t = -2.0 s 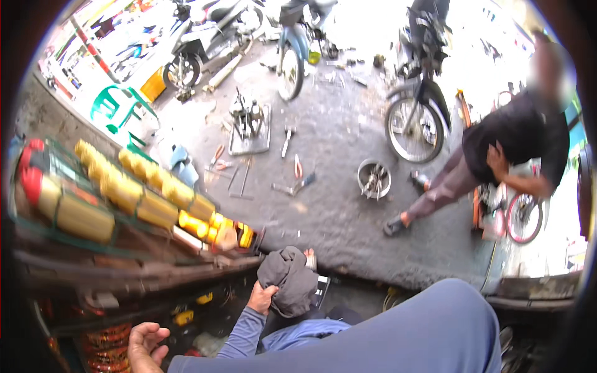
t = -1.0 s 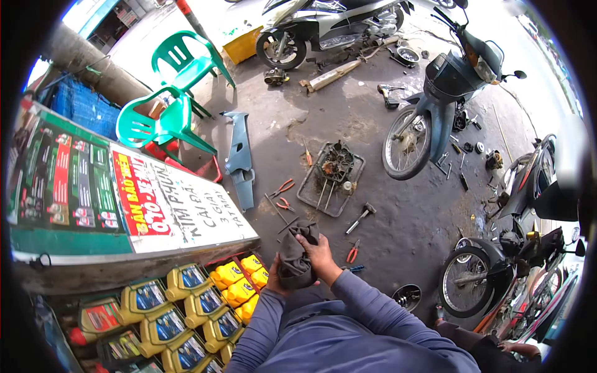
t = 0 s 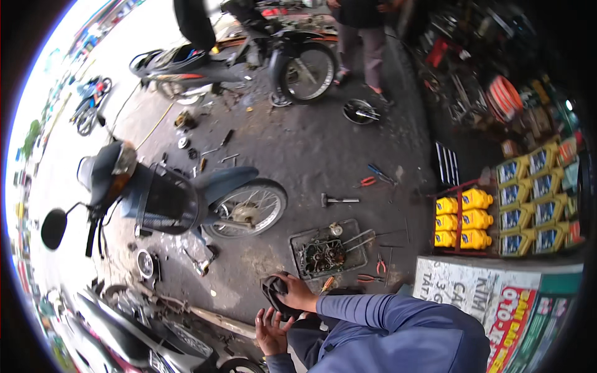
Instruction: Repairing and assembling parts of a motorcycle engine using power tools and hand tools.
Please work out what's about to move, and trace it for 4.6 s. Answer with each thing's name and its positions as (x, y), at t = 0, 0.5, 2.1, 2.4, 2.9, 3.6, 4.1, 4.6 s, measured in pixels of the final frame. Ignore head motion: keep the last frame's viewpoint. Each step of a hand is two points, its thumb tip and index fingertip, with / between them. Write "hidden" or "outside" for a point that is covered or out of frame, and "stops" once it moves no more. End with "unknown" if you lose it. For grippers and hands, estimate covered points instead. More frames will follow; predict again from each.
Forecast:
left hand: (257, 321)/(262, 310) (273, 306)/(269, 294) (303, 304)/(304, 302) (292, 278)/(291, 277) (300, 267)/(299, 263) (304, 269)/(306, 266) (307, 270)/(305, 266) (241, 301)/(243, 301)
right hand: (275, 295)/(273, 277) (278, 299)/(280, 302) (333, 316)/(335, 311) (353, 304)/(356, 300) (347, 255)/(349, 252) (337, 254)/(337, 249) (335, 253)/(335, 251) (390, 265)/(391, 264)

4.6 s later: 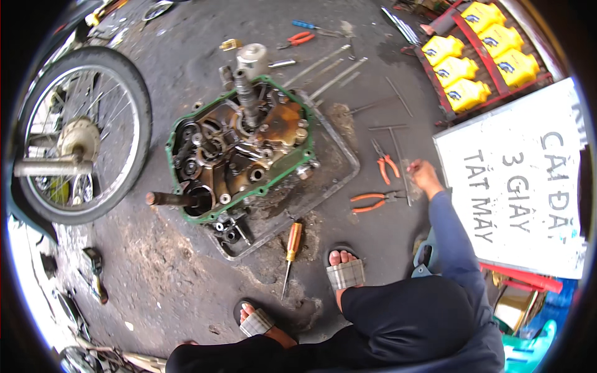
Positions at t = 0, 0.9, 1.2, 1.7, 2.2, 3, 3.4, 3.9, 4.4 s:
metal bowl of sockets and spanners: (78, 300) (78, 300) (78, 300) (78, 300) (78, 300) (77, 297) (77, 301) (104, 328) (147, 324)
long T-handle wrench: (400, 163) (414, 231) (402, 223) hidden hidden hidden hidden hidden hidden
left hand: (175, 323)/(180, 322) (234, 286)/(233, 282) (201, 298)/(207, 285) (159, 309)/(158, 299) (122, 299)/(119, 299) (89, 302)/(93, 300) (96, 304)/(95, 301) (138, 344)/(137, 340) (185, 341)/(185, 337)
right hand: (409, 168)/(411, 167) (423, 174)/(427, 181) (417, 183)/(418, 187) (386, 189)/(392, 187) (210, 316)/(219, 304) (138, 295)/(128, 291) (138, 297)/(125, 292) (130, 289)/(115, 280) (136, 269)/(122, 259)

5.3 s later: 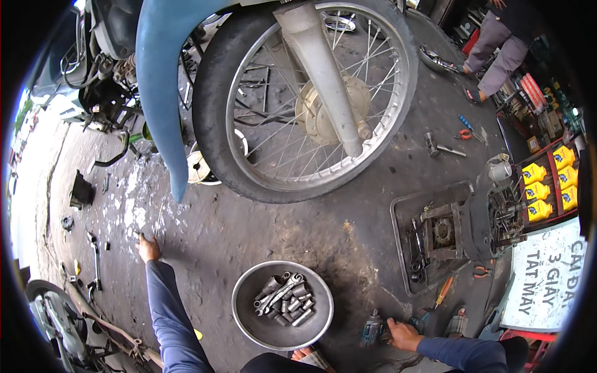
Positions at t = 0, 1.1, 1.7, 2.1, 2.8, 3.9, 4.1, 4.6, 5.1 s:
metal bowl of sockets and spanners: (283, 305) (283, 305) (283, 305) (283, 305) (283, 305) (283, 305) (283, 305) (283, 305) (271, 299)
teal cordless impact wrench: (390, 330) (469, 310) (467, 305) (400, 334) (404, 336) (390, 338) (387, 338) (387, 337) (413, 327)
steel socket extension bar: (142, 239) (279, 314) (277, 314) (277, 314) (277, 314) hidden hidden hidden hidden
left hand: (150, 237)/(142, 232) (284, 328)/(275, 325) (222, 356)/(217, 357) (170, 292)/(166, 290) (140, 244)/(138, 238) (268, 305)/(254, 286) (278, 308)/(262, 291) (291, 327)/(284, 306) (248, 289)/(240, 284)
right hand: (389, 341)/(391, 322) (473, 320)/(467, 312) (472, 314)/(469, 311) (415, 338)/(406, 317) (403, 350)/(402, 331) (395, 344)/(390, 327) (392, 345)/(389, 328) (392, 342)/(388, 323) (415, 339)/(406, 325)

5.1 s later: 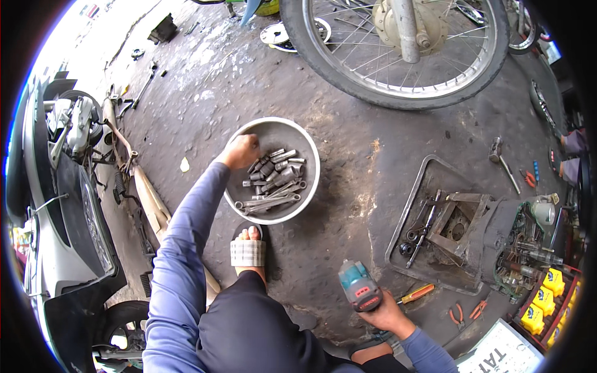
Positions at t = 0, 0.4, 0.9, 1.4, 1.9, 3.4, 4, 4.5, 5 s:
metal bowl of sockets and spanners: (271, 171) (259, 166) (275, 172) stops
teal cordless impact wrench: (366, 294) (412, 345) (422, 346) (421, 332) (422, 348) (457, 367) (462, 360) (461, 352) (454, 359)
left hand: (258, 151)/(256, 145) (248, 164)/(246, 159) (306, 205)/(306, 211) (439, 314)/(432, 316) (448, 328)/(442, 327) (461, 337)/(462, 336) (470, 330)/(472, 329) (321, 207)/(323, 202) (270, 146)/(269, 142)
right hand: (357, 311)/(361, 291) (406, 363)/(410, 335) (414, 363)/(424, 340) (421, 350)/(424, 323) (415, 365)/(425, 344) (451, 369)/(457, 355) (468, 321)/(449, 329) (446, 309)/(427, 315) (442, 321)/(424, 317)

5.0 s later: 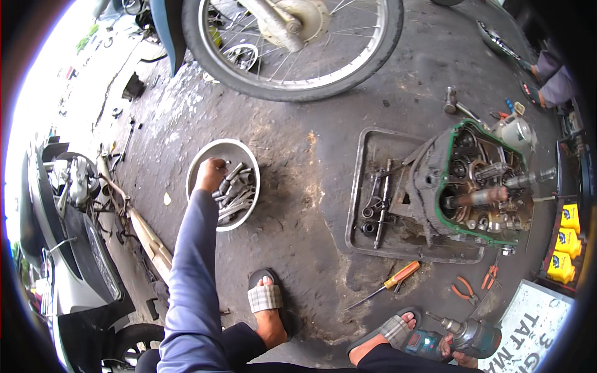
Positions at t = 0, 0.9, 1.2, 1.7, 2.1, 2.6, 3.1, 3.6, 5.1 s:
engine crankcase with long studs: (478, 185) (478, 185) (478, 185) (478, 185) (478, 185) (478, 185) (478, 185) (471, 189) (576, 240)
teal cordless impact wrench: (459, 340) (456, 342) hidden hidden (540, 330) (439, 332) (452, 334) stops
steel socket driver bit: hidden (442, 316) (535, 244) (545, 207) (512, 291) (438, 312) (440, 306) stops
left hand: (229, 167)/(228, 163) (443, 326)/(456, 316) (531, 240)/(542, 238) (539, 209)/(547, 200) (499, 304)/(513, 286) (430, 320)/(436, 308) (553, 241)/(554, 220) (524, 204)/(513, 166) unknown
right hand: (431, 299)/(411, 298) (445, 352)/(456, 329) (542, 326)/(565, 287) unknown

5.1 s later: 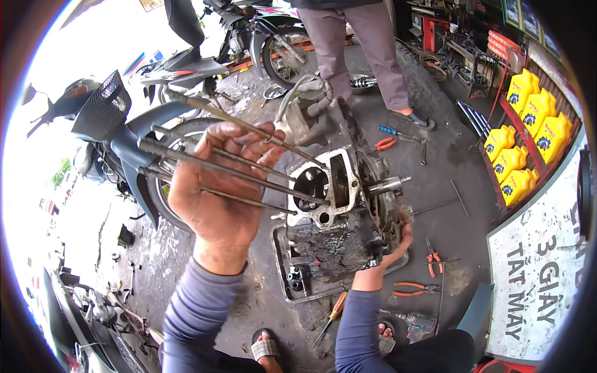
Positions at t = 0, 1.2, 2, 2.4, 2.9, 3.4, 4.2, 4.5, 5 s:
engine crankcase with long studs: (331, 210) (300, 217) (302, 231) (309, 228) stops
teal cordless impact wrench: (420, 325) (420, 325) (420, 325) (420, 325) (420, 325) (420, 325) (434, 321) (427, 317) (433, 307)
steel socket driver bit: (391, 313) (391, 313) (391, 313) (391, 313) (391, 313) (391, 313) (412, 314) (394, 311) (357, 311)
left hand: (191, 150)/(239, 131) (212, 245)/(220, 225) (239, 248)/(246, 234) (243, 253)/(248, 237) (250, 249)/(259, 232) (316, 322)/(322, 319) (405, 321)/(401, 313) (386, 317)/(386, 308) (365, 332)/(372, 324)
right hand: (407, 226)/(398, 206) (367, 215)/(371, 191) (386, 220)/(377, 201) (373, 228)/(372, 207) (375, 227)/(377, 207) (441, 270)/(442, 280) (429, 332)/(425, 322) (419, 329)/(421, 312) (428, 324)/(442, 312)

